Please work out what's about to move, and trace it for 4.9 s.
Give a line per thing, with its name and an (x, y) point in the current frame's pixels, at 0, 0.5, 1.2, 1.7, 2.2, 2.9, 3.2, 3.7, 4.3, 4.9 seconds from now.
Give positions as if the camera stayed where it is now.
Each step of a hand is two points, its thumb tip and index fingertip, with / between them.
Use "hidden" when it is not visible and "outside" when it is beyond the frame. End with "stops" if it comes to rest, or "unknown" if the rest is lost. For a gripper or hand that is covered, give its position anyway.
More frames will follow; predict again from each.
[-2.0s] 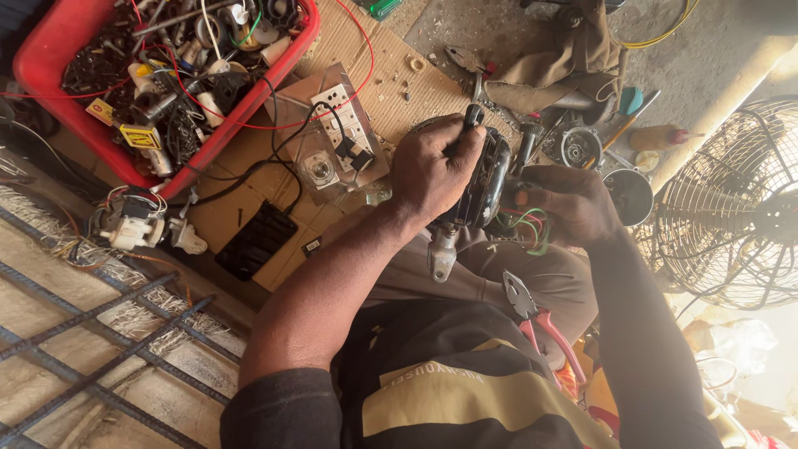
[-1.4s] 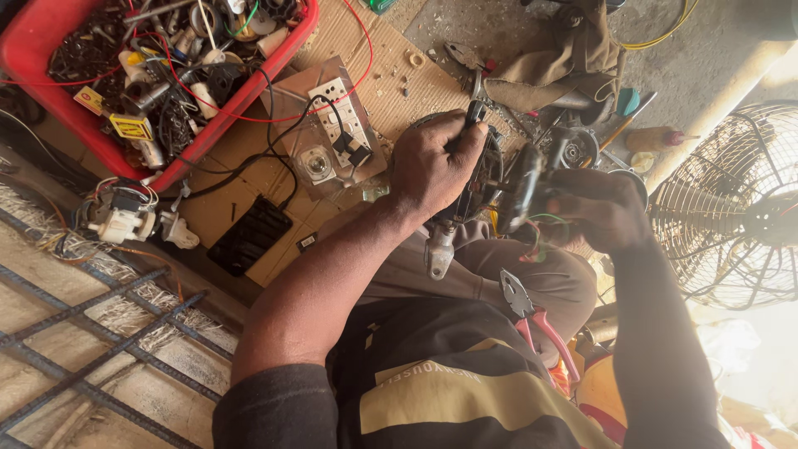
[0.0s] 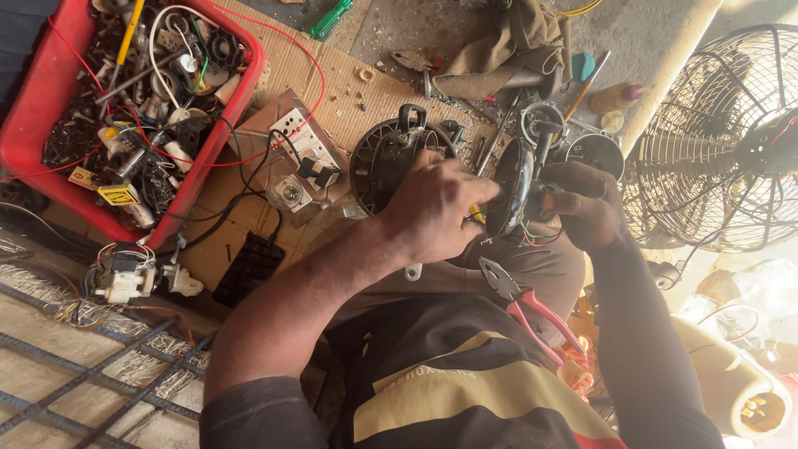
round black motor end cover with gearbox: (512, 190) (529, 193) (675, 201) (591, 186) (559, 142) (493, 170) stops
metal rotor with shaft: hidden hidden hidden hidden hidden (409, 170) (411, 173) (416, 181) (422, 180) (414, 181)
left hand: (482, 228)/(495, 199) (479, 184)/(497, 183) (484, 187)/(481, 154) (480, 179)/(485, 155) (435, 152)/(392, 118) (412, 142)/(404, 132) (411, 141)/(403, 140) (421, 149)/(408, 146) (427, 148)/(416, 139) (421, 149)/(408, 141)
right hand: (551, 201)/(540, 177) (573, 200)/(551, 173) (746, 190)/(702, 156) (552, 158)/(572, 128) (544, 161)/(568, 132) (473, 157)/(524, 148) (494, 143)/(525, 135) (531, 243)/(523, 188) (444, 235)/(448, 217) (451, 203)/(450, 191)

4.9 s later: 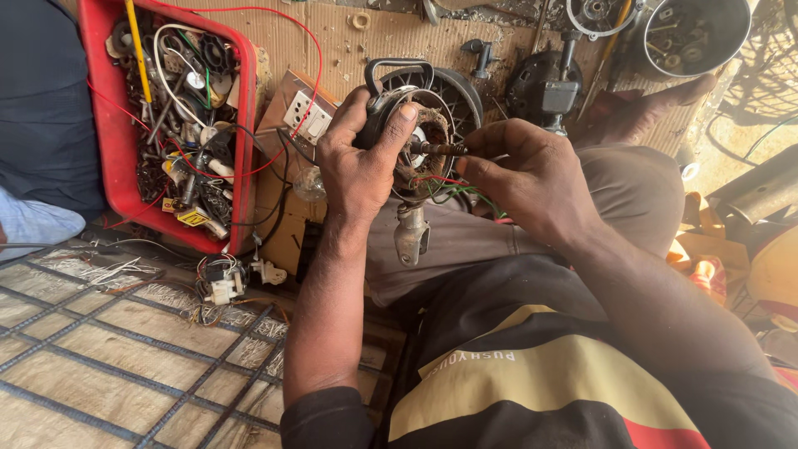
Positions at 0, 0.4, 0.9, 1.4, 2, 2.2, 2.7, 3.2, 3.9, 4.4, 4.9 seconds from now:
black fan motor housing with stator and wires: (411, 143) (413, 144) (412, 145) (420, 139) (418, 139) (422, 138) (426, 132) (421, 134) (417, 136) (421, 137) (424, 135)
metal rotor with shaft: (416, 147) (418, 148) (421, 150) (435, 151) (437, 151) (438, 150) (441, 147) (436, 147) (436, 149) (440, 150) (442, 149)
left hand: (410, 108)/(399, 99) (411, 109)/(398, 98) (416, 110)/(403, 99) (440, 109)/(405, 78) (438, 112)/(406, 75) (439, 111)/(410, 75) (439, 109)/(405, 76) (440, 108)/(407, 75) (439, 112)/(403, 77) (443, 112)/(409, 77) (445, 110)/(408, 77)
right hand: (467, 163)/(467, 145) (467, 162)/(469, 150) (471, 164)/(474, 153) (484, 145)/(486, 154) (479, 155)/(481, 173) (473, 166)/(479, 151) (468, 157)/(474, 165) (473, 156)/(473, 163) (471, 146)/(481, 179) (478, 150)/(488, 186) (487, 151)/(487, 179)

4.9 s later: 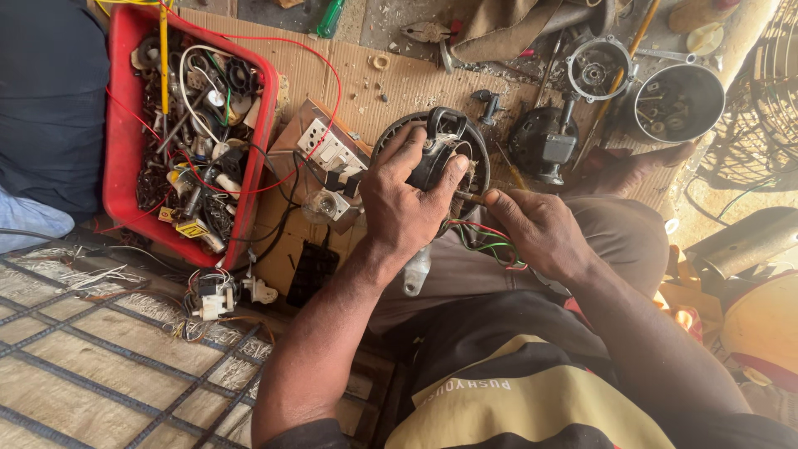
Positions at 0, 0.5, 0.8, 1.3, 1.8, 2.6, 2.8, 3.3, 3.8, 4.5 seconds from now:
black fan motor housing with stator and wires: (439, 178) (422, 175) (423, 176) (415, 177) (412, 175) (418, 158) stops
metal rotor with shaft: (454, 192) (534, 174) (585, 132) (536, 116) (516, 125) (552, 102) (602, 78) (535, 102) (503, 87) (447, 17)
left hand: (463, 159)/(429, 126) (431, 146)/(422, 140) (412, 151)/(409, 142) (408, 142)/(409, 125) (406, 143)/(397, 124) (351, 148)/(335, 120) (419, 142)/(404, 99) (548, 160)/(544, 92) (515, 121)/(507, 64) (441, 30)/(442, 0)
right hand: (495, 198)/(490, 223) (600, 180)/(573, 189) (651, 160)/(626, 194) (573, 136)/(554, 161) (542, 136)/(531, 160) (610, 138)/(587, 165) (677, 133)/(627, 149) (615, 150)/(574, 175) (663, 128)/(546, 152) outside

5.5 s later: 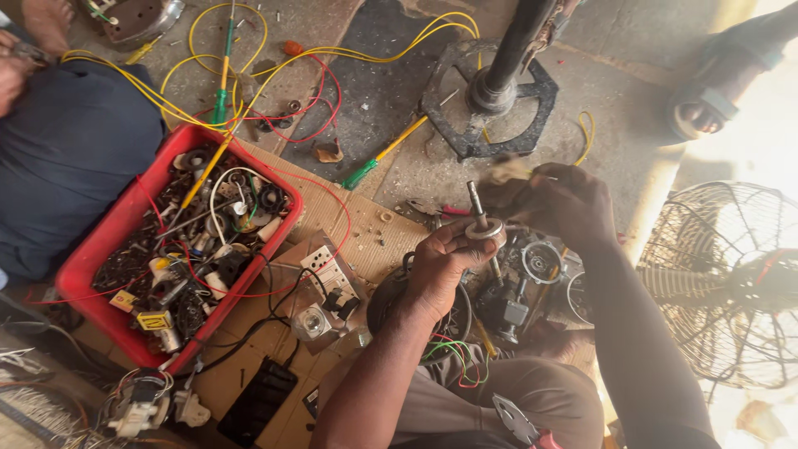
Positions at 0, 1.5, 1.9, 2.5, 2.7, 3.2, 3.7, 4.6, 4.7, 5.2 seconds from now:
metal rotor with shaft: (486, 234) (507, 258) (508, 259) (508, 252) (506, 252) (503, 252) (507, 265) (521, 299) (521, 298) (521, 310)
brown cloth rag: (517, 193) (480, 210) (471, 211) (462, 212) stops
small piece of sandpaper: hidden hidden hidden hidden hidden hidden (565, 306) (573, 222) (562, 238) (557, 252)
left hand: (491, 249)/(487, 223) (500, 264)/(510, 261) (502, 262)/(510, 251) (503, 253)/(514, 245) (497, 248)/(511, 248) (494, 249)/(505, 250) (501, 261)/(498, 255) (511, 284)/(506, 284) (511, 282)/(506, 284) (500, 274)/(512, 296)
right hand: (539, 177)/(536, 174) (502, 214)/(508, 216) unknown

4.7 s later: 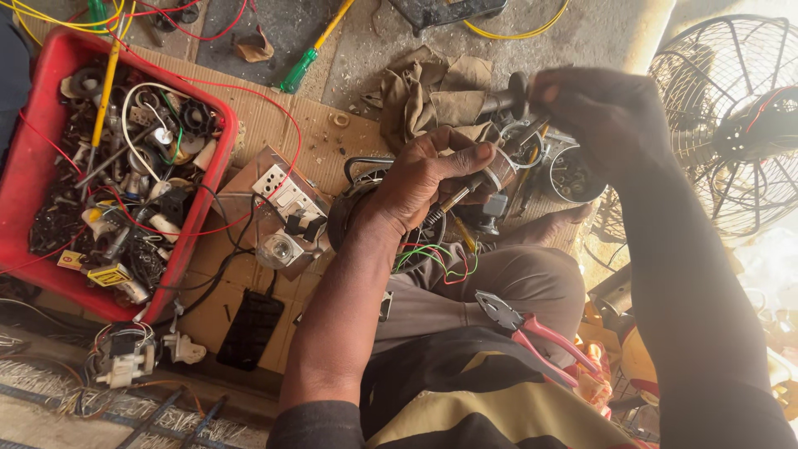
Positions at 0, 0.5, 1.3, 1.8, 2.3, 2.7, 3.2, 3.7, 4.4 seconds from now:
metal rotor with shaft: (495, 166) (496, 180) (464, 117) (462, 117) (448, 129) (456, 150) (459, 166) (463, 163) (483, 207)
small piece of sandpaper: (539, 87) (534, 106) (526, 133) (470, 155) (470, 144) (477, 183) (472, 214) hidden hidden
left hand: (481, 149)/(477, 154) (467, 140)/(485, 166) (451, 126)/(465, 117) (450, 123)/(464, 112) (443, 135)/(457, 120) (439, 156)/(451, 146) (433, 165)/(452, 158) (473, 176)/(471, 167) (527, 240)/(503, 199)
right hand: (559, 96)/(547, 85) (562, 168)/(556, 158) (538, 141)/(520, 128) (504, 157)/(494, 145) (478, 158)/(476, 148) (494, 173)/(473, 173) (477, 202)/(457, 213) (465, 201)/(460, 211) (493, 268)/(472, 263)

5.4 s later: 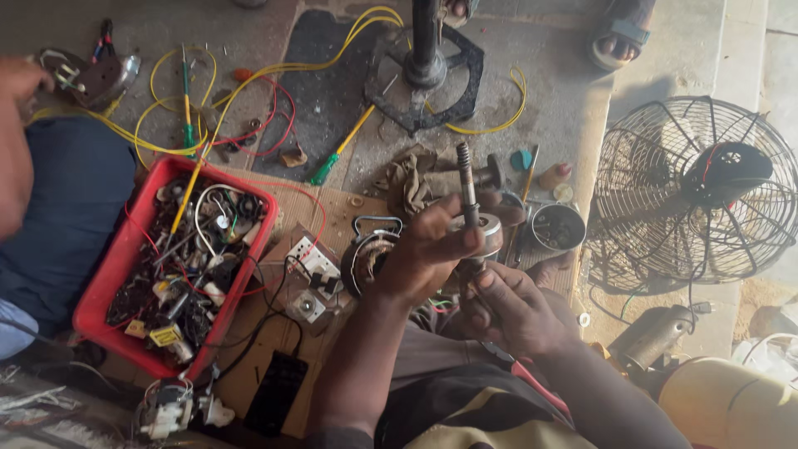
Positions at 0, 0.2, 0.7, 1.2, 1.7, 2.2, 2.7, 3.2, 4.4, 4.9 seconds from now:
metal rotor with shaft: (475, 234) (470, 213) (470, 217) (464, 251) (453, 258) (458, 231) (452, 230) (454, 260) (450, 245) (431, 267)
left hand: (499, 245)/(505, 205) (516, 224)/(484, 198) (502, 260)/(472, 206) (504, 286)/(488, 226) (494, 276)/(492, 221) (504, 262)/(476, 216) (490, 258)/(457, 206) (468, 278)/(466, 215) (476, 265)/(468, 215) (477, 274)/(482, 209)
right hand: (482, 268)/(465, 280) (468, 261)/(464, 261) (476, 284)/(464, 258) (480, 303)/(467, 280) (473, 287)/(466, 309) (473, 283)/(465, 267) (464, 293)/(458, 282) (458, 296)/(442, 298) (458, 282)/(450, 304) (448, 291)/(450, 326)

